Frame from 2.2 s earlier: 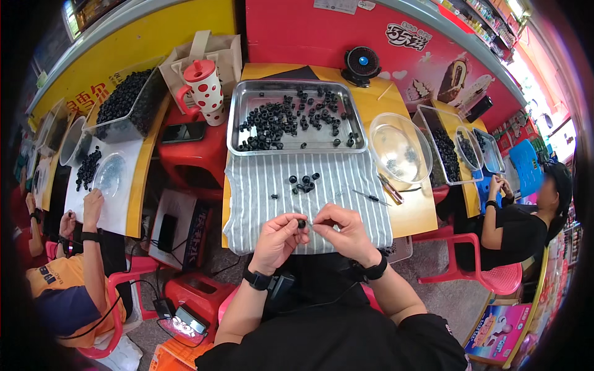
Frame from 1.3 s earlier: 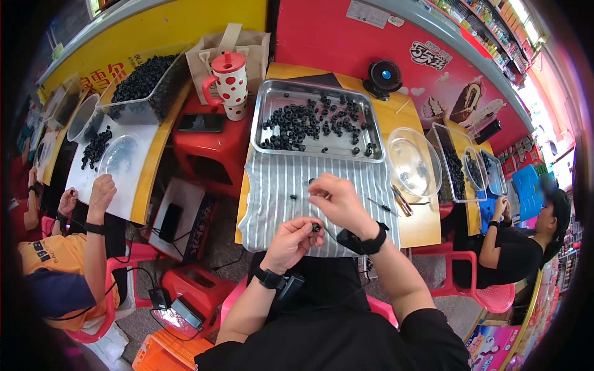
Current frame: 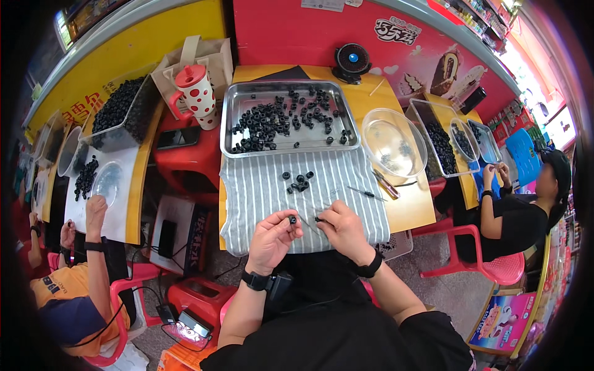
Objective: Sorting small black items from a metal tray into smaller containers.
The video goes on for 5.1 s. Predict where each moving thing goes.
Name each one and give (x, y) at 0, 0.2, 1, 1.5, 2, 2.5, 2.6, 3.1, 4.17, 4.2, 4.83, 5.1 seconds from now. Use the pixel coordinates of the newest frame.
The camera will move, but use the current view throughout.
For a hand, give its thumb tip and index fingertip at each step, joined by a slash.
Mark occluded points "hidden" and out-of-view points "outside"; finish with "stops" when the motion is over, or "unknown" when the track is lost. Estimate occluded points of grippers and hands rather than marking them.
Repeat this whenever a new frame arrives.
thin metal rod: (306, 223) (306, 223) hidden hidden hidden hidden hidden hidden hidden hidden (296, 215) (296, 215)
right hand: (322, 225)/(325, 220) (321, 225)/(323, 221) (306, 229)/(305, 225) (307, 231)/(309, 229) (305, 231)/(310, 228) (303, 233)/(312, 229) (300, 234)/(310, 229) (300, 232)/(312, 232) (306, 230)/(298, 223) (307, 229)/(300, 223) (331, 225)/(331, 223) (329, 222)/(329, 221)

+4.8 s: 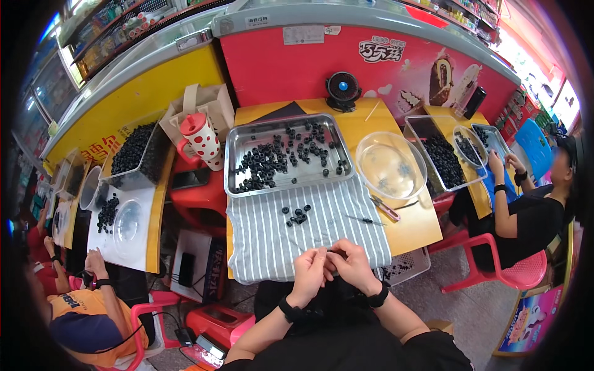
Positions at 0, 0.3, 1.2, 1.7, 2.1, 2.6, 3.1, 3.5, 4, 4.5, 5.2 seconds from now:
thin metal rod: (296, 246) (297, 246) (306, 254) (311, 258) (309, 256) (312, 256) (311, 257) (312, 257) (312, 257) (312, 258) hidden
left hand: (322, 248)/(330, 257) (326, 251)/(335, 256) (352, 264)/(355, 252) (293, 243)/(297, 253) (301, 244)/(300, 248) (300, 245)/(302, 242) (302, 244)/(302, 242) (303, 247)/(303, 237) (300, 251)/(304, 238) (300, 250)/(304, 243) (302, 254)/(306, 245)
right hand: (330, 253)/(331, 251) (329, 250)/(329, 249) (322, 259)/(324, 256) (424, 183)/(424, 178) (355, 225)/(354, 217) (304, 226)/(293, 213) (304, 219)/(300, 215) (308, 233)/(306, 228) (303, 246)/(301, 243) (343, 225)/(337, 221) (323, 247)/(325, 245)

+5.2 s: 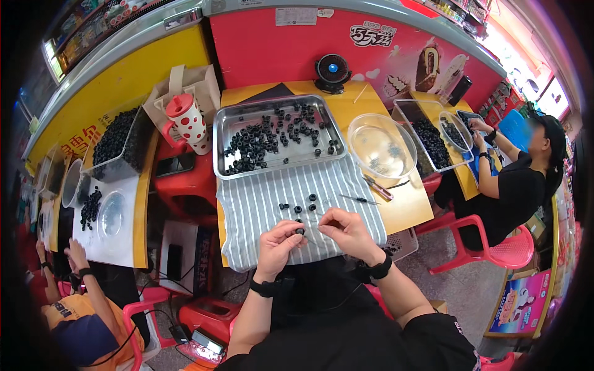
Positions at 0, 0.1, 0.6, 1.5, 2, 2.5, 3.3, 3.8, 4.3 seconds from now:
black plastic ring cap: (300, 231) (300, 233) (295, 236) (289, 228) (305, 230) (310, 236) (318, 236) (319, 239) (321, 242)
small black plastic insert: (287, 206) (287, 206) (287, 206) (285, 208) (329, 225) hidden hidden hidden hidden
left hand: (299, 237)/(303, 227) (298, 238)/(301, 227) (294, 240)/(298, 230) (283, 231)/(288, 223) (297, 232)/(305, 225) (306, 237)/(312, 231) (311, 239)/(316, 230) (315, 244)/(318, 233) (316, 244)/(320, 237)
right hand: (321, 228)/(322, 226) (312, 232)/(313, 231) (300, 237)/(301, 237) (293, 207)/(291, 203) (328, 229)/(329, 223) (329, 231)/(331, 227) (325, 236)/(324, 234) (326, 239)/(325, 237) (326, 243)/(327, 240)

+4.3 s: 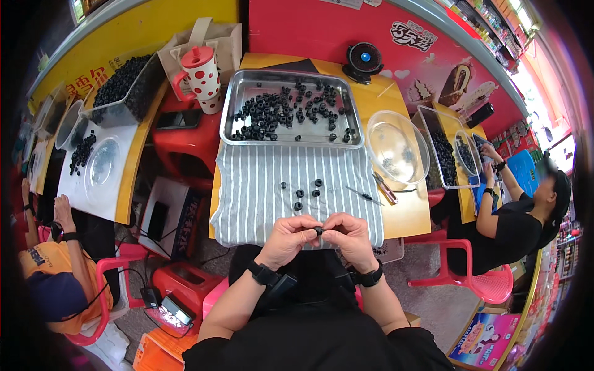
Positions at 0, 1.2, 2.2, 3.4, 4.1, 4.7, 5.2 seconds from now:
black plastic ring cap: (316, 193) (316, 193) (316, 193) (316, 193) (318, 194) (306, 223) (305, 224)
left hand: (313, 232)/(319, 225) (317, 231)/(324, 223) (306, 222)/(319, 219) (301, 223)/(313, 216) (296, 222)/(305, 227) (298, 223)/(308, 218) unknown
right hand: (324, 233)/(325, 231) (322, 234)/(327, 234) (316, 231)/(329, 229) (444, 172)/(453, 164) (322, 199)/(323, 192) (307, 228)/(311, 225) (336, 198)/(336, 189)

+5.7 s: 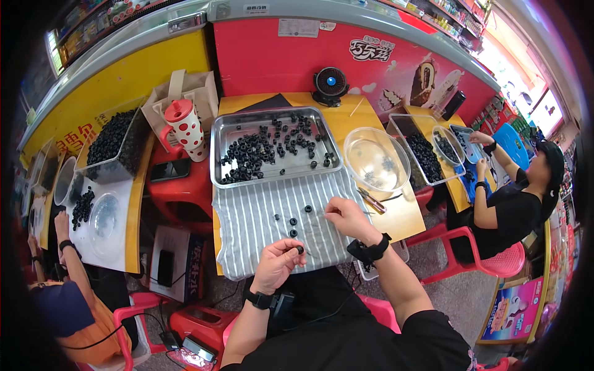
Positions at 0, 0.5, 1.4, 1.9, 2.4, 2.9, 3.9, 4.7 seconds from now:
black plastic ring cap: (300, 249) (300, 249) (292, 245) (291, 245) (292, 243) (312, 238) stops
small black plastic insert: (277, 217) (277, 217) (277, 217) (300, 227) (321, 235) (323, 240) hidden hidden
left hand: (294, 250)/(300, 245) (294, 250)/(300, 244) (290, 247)/(297, 237) (289, 245)/(297, 237) (289, 244)/(296, 237) (304, 239)/(310, 232) (309, 245)/(314, 236) (311, 244)/(318, 235)
right hand: (327, 217)/(331, 214) (315, 245)/(316, 241) (292, 215)/(288, 211) (294, 222)/(297, 217) (328, 239)/(328, 229) (324, 244)/(327, 241) (323, 247)/(323, 244) (317, 246)/(321, 247)

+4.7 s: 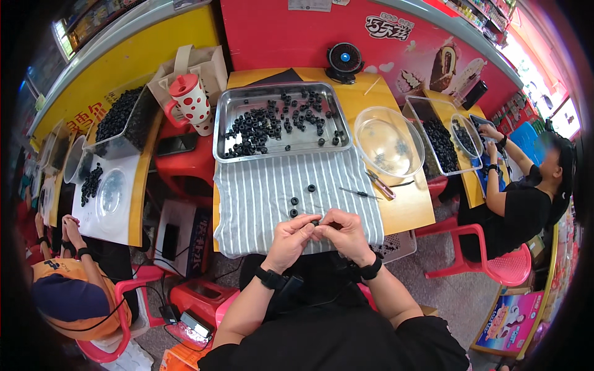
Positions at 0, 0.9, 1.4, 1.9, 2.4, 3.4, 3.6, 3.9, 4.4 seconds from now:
black plastic ring cap: (316, 224) (304, 223) (301, 229) (306, 223) (307, 227) (305, 225) (306, 224) (304, 226) (305, 231)
left hand: (311, 226)/(320, 217) (298, 219)/(310, 217) (293, 221)/(304, 214) (297, 219)/(311, 212) (296, 226)/(306, 216) (299, 229)/(306, 214) (299, 229)/(306, 216) (298, 228)/(305, 218) (300, 232)/(307, 222)
right hand: (317, 228)/(321, 231) (319, 232)/(328, 228) (304, 237)/(300, 222) (312, 229)/(312, 221) stops

